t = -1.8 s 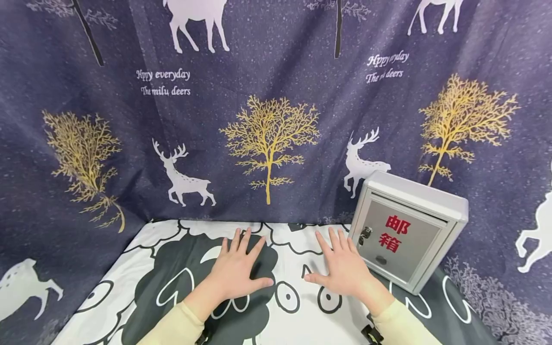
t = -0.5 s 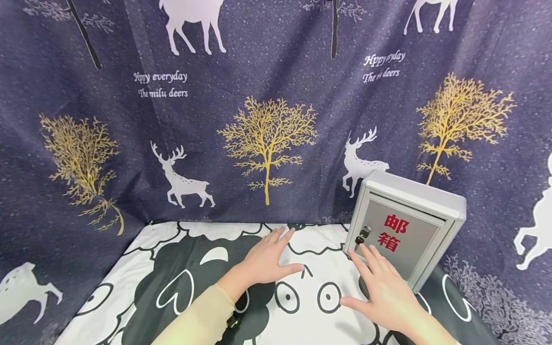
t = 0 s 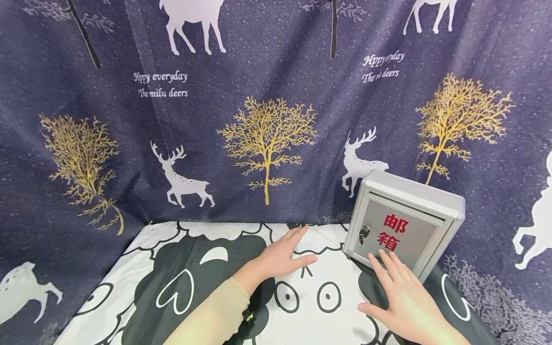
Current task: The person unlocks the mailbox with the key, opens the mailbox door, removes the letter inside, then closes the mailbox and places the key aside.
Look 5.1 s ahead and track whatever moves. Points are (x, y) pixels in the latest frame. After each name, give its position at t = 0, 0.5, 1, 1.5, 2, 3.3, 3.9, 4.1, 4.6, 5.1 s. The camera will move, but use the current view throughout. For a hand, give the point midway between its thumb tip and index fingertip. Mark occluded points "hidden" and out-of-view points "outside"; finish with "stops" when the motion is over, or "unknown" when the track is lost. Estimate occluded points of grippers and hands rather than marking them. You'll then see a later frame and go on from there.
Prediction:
silver metal mailbox with red characters: (403, 230) (403, 230) (403, 230) (403, 230) (403, 230) (403, 230) (402, 230) (399, 230) (382, 228) (361, 223)
bunch of black-headed keys: (361, 238) (361, 238) (361, 238) (361, 238) (361, 238) (361, 237) (360, 238) (359, 239) (345, 240) (326, 238)
left hand: (312, 240) (319, 228) (331, 223) (334, 215) (338, 211) (353, 216) (353, 215) (351, 216) (336, 218) (315, 217)
right hand: (363, 280) (383, 285) (396, 283) (423, 273) (440, 254) (437, 250) (437, 251) (436, 251) (419, 248) (396, 241)

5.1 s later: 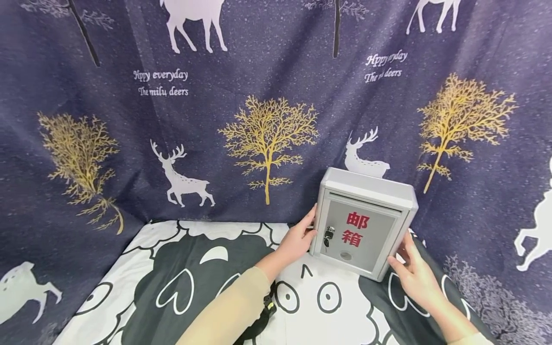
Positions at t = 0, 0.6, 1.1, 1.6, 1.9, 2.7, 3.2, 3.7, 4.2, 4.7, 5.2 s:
silver metal mailbox with red characters: (362, 223) (335, 219) (314, 219) (296, 220) (290, 221) stops
bunch of black-headed keys: (327, 239) (302, 240) (285, 242) (269, 244) (263, 245) stops
left hand: (316, 217) (289, 218) (271, 222) (254, 225) (248, 226) stops
right hand: (397, 241) (367, 233) (348, 231) (331, 229) (326, 230) (323, 231) (323, 230) (323, 230) (324, 227) (321, 230) (294, 243)

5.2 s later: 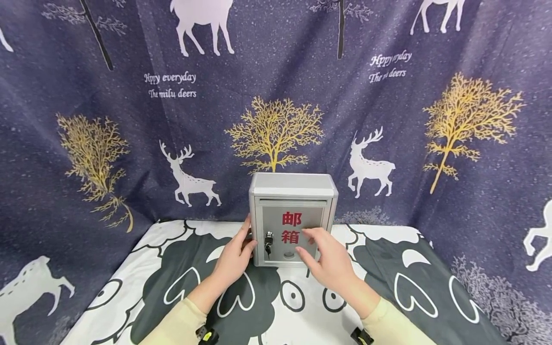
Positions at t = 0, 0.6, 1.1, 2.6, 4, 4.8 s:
right hand: (299, 241) (280, 242) (269, 245) (268, 246) (266, 245) (264, 243)

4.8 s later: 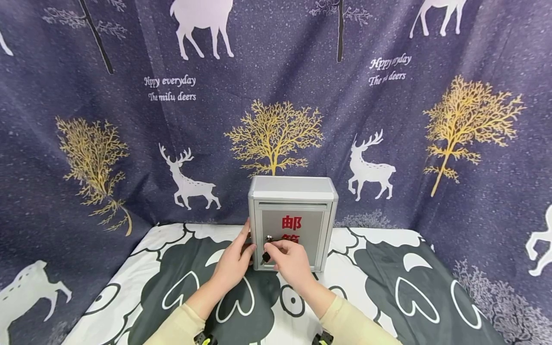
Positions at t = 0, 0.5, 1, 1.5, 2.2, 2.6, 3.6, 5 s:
bunch of black-headed keys: (267, 253) (266, 254) (266, 255) (268, 260) (274, 273) (279, 280) (290, 288) (313, 300)
right hand: (264, 246) (265, 247) (264, 249) (265, 255) (272, 269) (277, 276) (289, 286) (313, 295)

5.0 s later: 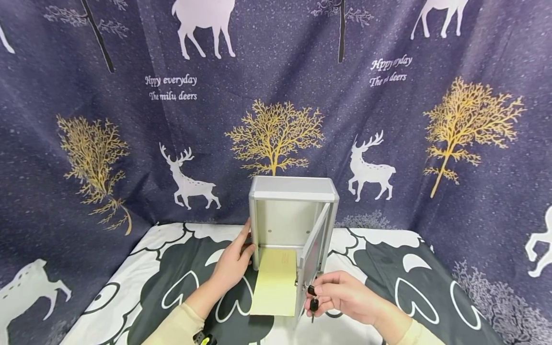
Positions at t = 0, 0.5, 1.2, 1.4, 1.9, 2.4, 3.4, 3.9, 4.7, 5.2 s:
bunch of black-headed keys: (313, 300) (319, 302) (330, 303) (332, 304) (338, 304) (341, 304) stops
left hand: (251, 232) (250, 232) (251, 232) (251, 232) (251, 233) (251, 232) (249, 232) (272, 258) (264, 281) (266, 286)
right hand: (313, 295) (319, 298) (329, 299) (331, 299) (337, 300) (343, 300) stops

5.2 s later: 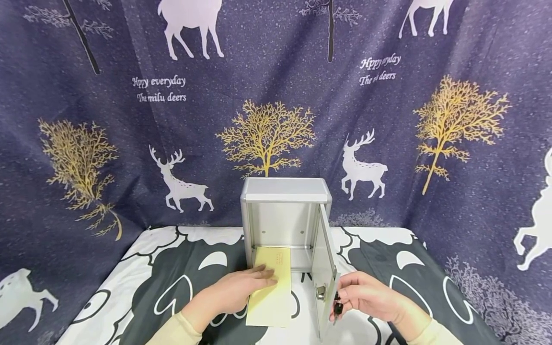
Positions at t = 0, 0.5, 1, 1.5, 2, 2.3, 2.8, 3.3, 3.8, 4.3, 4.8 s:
yellow paper envelope: (271, 286) (276, 284) (277, 278) (278, 269) (274, 260) (265, 252) (246, 239) (224, 230) (211, 227) (207, 234) (203, 242)
left hand: (260, 288) (263, 292) (265, 287) (268, 275) (258, 260) (252, 247) (231, 232) (211, 218) (198, 217) (191, 226) (189, 232)

